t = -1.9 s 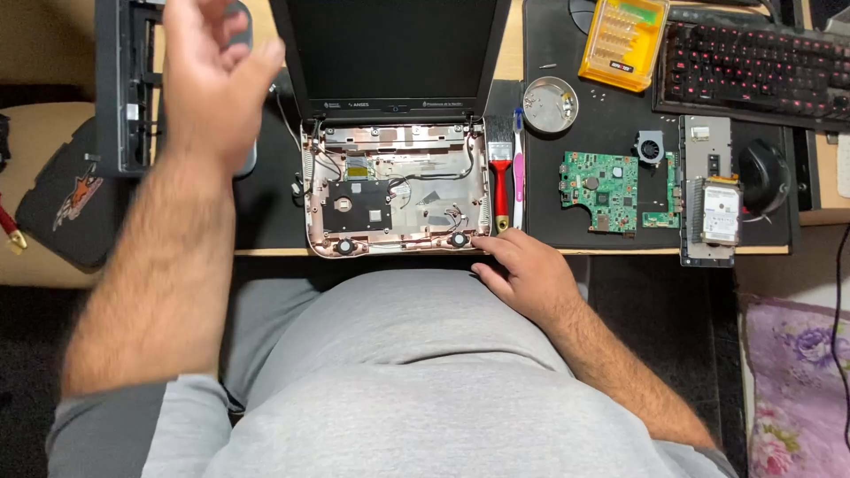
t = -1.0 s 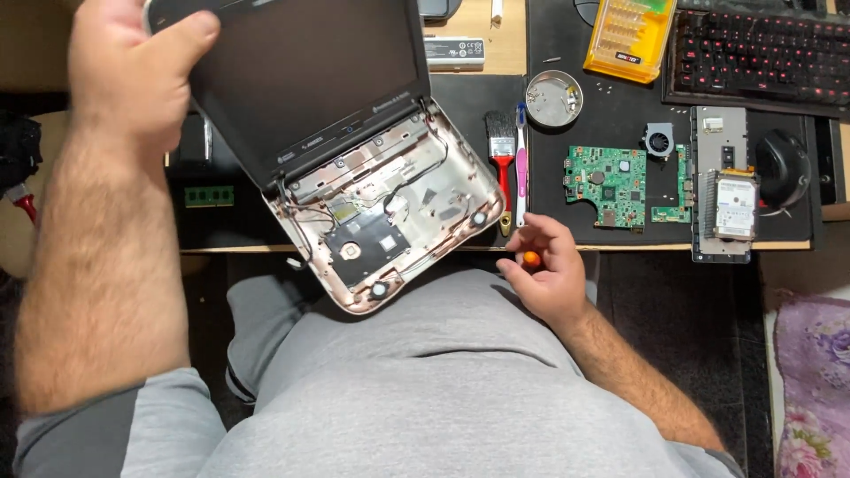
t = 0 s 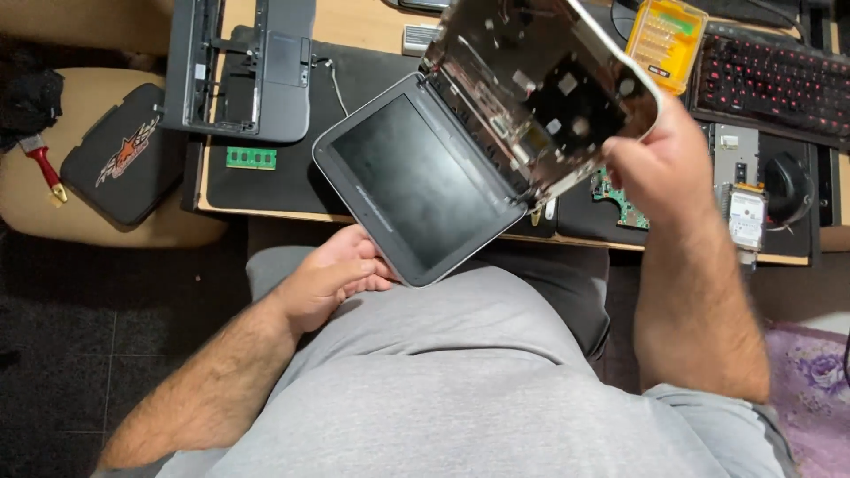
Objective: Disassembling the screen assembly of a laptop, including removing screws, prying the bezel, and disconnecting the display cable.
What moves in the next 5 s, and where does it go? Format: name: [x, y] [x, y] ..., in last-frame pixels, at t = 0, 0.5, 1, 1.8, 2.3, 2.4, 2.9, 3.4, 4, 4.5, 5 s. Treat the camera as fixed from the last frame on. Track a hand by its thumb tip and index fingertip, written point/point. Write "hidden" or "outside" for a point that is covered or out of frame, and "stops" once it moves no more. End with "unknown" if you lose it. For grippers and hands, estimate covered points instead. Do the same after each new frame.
open partly disassembled laptop: [471, 139] [460, 113] [443, 137] [432, 123] stops
orange-handled screwdriver: hidden hidden hidden [609, 123] [526, 128] [525, 123] [521, 110] [513, 111] [513, 108] [534, 108] [533, 107]
left hand: [377, 264]/[396, 242] [422, 266]/[426, 251] [373, 207]/[365, 152] [365, 179]/[350, 143] [464, 184]/[478, 151] [473, 180]/[478, 151] [478, 175]/[489, 133] [479, 176]/[486, 136] [483, 169]/[488, 136] [522, 125]/[538, 108] [533, 133]/[516, 116]
right hand: [609, 153]/[601, 130] [610, 68]/[589, 44] [557, 49]/[556, 48] [602, 131]/[613, 103] [535, 121]/[534, 119] [535, 119]/[536, 118] [537, 111]/[537, 111] [520, 112]/[526, 105] [520, 106]/[518, 93] [528, 112]/[523, 102] [518, 120]/[523, 100]

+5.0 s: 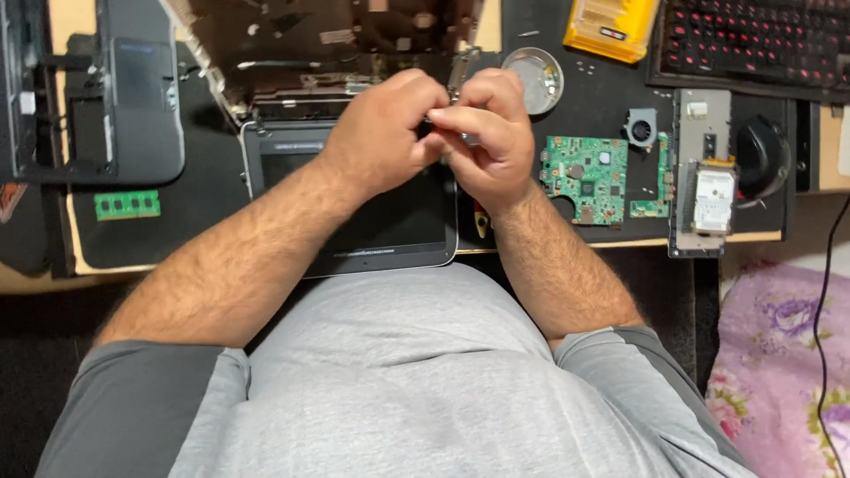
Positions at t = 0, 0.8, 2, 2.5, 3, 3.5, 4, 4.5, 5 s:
orange-handled screwdriver: [448, 118] [449, 114] [452, 109] [455, 111] [503, 116] [482, 135] [463, 152] [446, 168] outside
left hand: [460, 139]/[439, 117] [436, 127]/[445, 118] [445, 133]/[436, 114] [425, 137]/[407, 133] [441, 139]/[431, 137] [434, 171]/[416, 155] [424, 192]/[414, 171] [418, 158]/[418, 158] [423, 177]/[429, 168]
right hand: [431, 136]/[433, 111] [460, 118]/[443, 93] [432, 133]/[442, 115] [464, 111]/[472, 100] [515, 113]/[527, 104] [420, 150]/[416, 150] [409, 167]/[405, 171] [415, 158]/[414, 155] outside

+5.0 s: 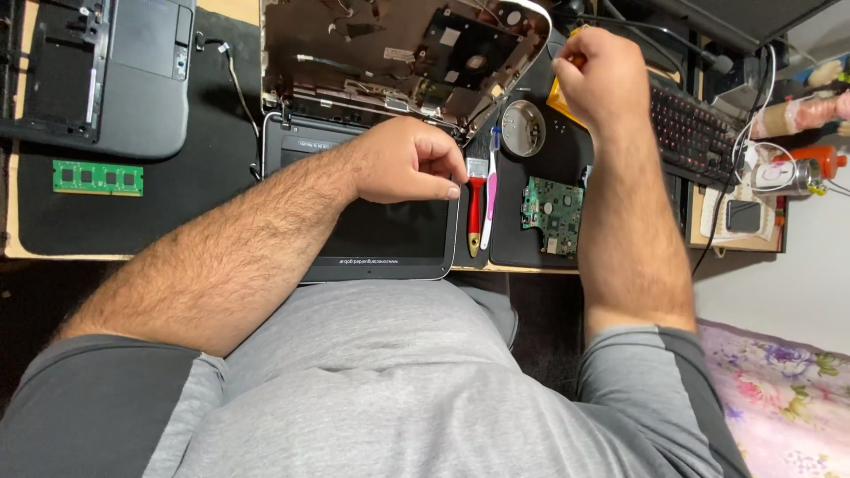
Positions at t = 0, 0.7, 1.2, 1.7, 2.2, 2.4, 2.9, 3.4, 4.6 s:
orange-handled screwdriver: [576, 61] [553, 151] [531, 233] [479, 273] [477, 276] [475, 278] [475, 283] [481, 279] [497, 270]
left hand: [456, 195]/[461, 187] [455, 200]/[463, 187] [459, 200]/[472, 192] [433, 281]/[435, 261] [440, 279]/[439, 262] [442, 279]/[441, 263] [443, 277]/[441, 262] [447, 275]/[449, 263] [475, 280]/[470, 279]
right hand: [562, 62]/[560, 63] [552, 50]/[548, 45] [537, 238]/[547, 223] [473, 277]/[483, 268] [473, 279]/[483, 270] [472, 281]/[481, 271] [472, 287]/[473, 274] [483, 296]/[474, 283] [492, 290]/[484, 279]

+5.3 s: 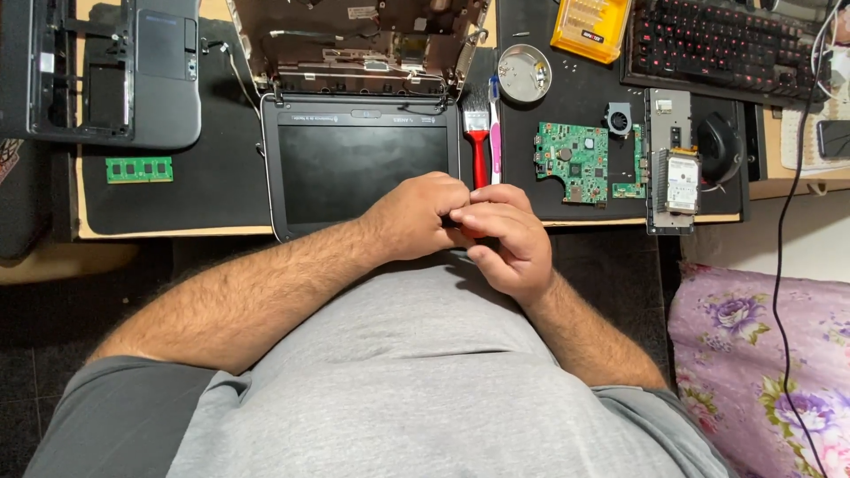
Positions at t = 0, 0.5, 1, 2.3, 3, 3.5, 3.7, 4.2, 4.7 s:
orange-handled screwdriver: [471, 231] [475, 229] [473, 229] [483, 218] [468, 219] [470, 217] [468, 219] [478, 220] [489, 212]
left hand: [471, 234]/[455, 224] [471, 233]/[460, 222] [469, 234]/[465, 227] [468, 232]/[456, 219] [450, 231]/[437, 223] [455, 223]/[436, 222] [456, 223]/[436, 222] [455, 221]/[443, 220] [456, 219]/[452, 215]
right hand: [467, 250]/[460, 218] [481, 234]/[465, 214] [481, 232]/[466, 212] [472, 241]/[470, 222] [478, 230]/[465, 210] [477, 218]/[463, 201] [469, 224]/[461, 205] [484, 224]/[468, 216] [501, 213]/[492, 205]

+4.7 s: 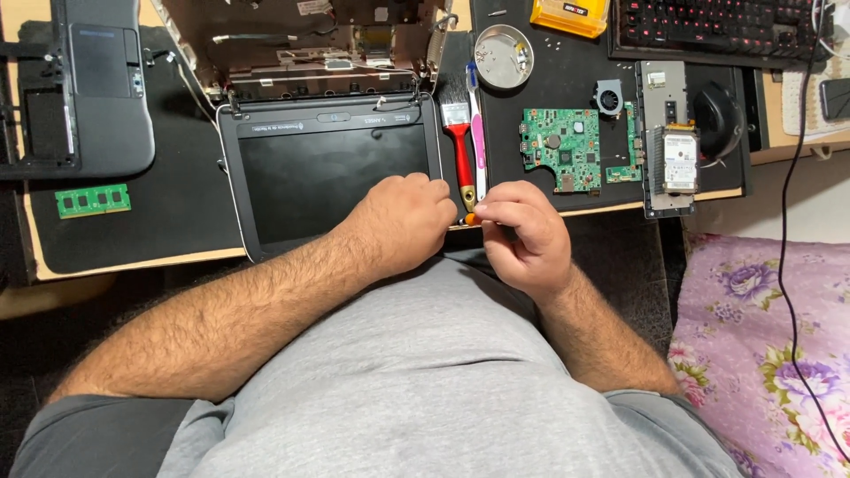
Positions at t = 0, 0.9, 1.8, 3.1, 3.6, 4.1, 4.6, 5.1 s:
orange-handled screwdriver: [473, 218] [465, 202] [487, 236] outside [487, 11] [415, 110] [238, 257] [242, 258]
left hand: [441, 222]/[437, 218] [429, 196]/[417, 203] [451, 216]/[450, 225] [253, 196]/[240, 214] [256, 193]/[248, 210] [203, 206]/[212, 198] [252, 263]/[240, 254] [259, 261]/[246, 254]
right hand: [486, 217]/[474, 211] [474, 202]/[474, 197] [453, 224]/[451, 215] outside outside [428, 107]/[419, 86] [230, 263]/[215, 249] [234, 266]/[225, 251]

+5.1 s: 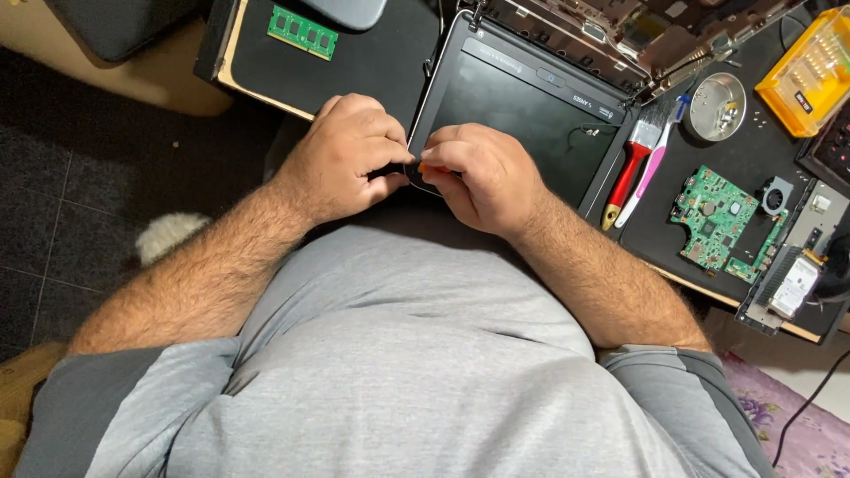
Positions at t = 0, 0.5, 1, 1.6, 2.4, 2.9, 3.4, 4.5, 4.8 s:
orange-handled screwdriver: [432, 169] [425, 173] [408, 176] [423, 184] [415, 180] [409, 182] [410, 177] [404, 176] [420, 189]
left hand: [412, 175]/[408, 162] [409, 175]/[407, 163] [427, 187]/[404, 186] [447, 199]/[400, 166] [435, 184]/[413, 187] [433, 186]/[409, 190] [431, 183]/[406, 185] [420, 182]/[401, 184] [429, 194]/[410, 171]
right hand: [421, 172]/[422, 154] [417, 179]/[421, 162] [408, 191]/[387, 165] [408, 200]/[404, 177] [423, 199]/[402, 175] [424, 194]/[400, 173] [430, 191]/[403, 167] [427, 192]/[396, 173] [411, 198]/[393, 169]

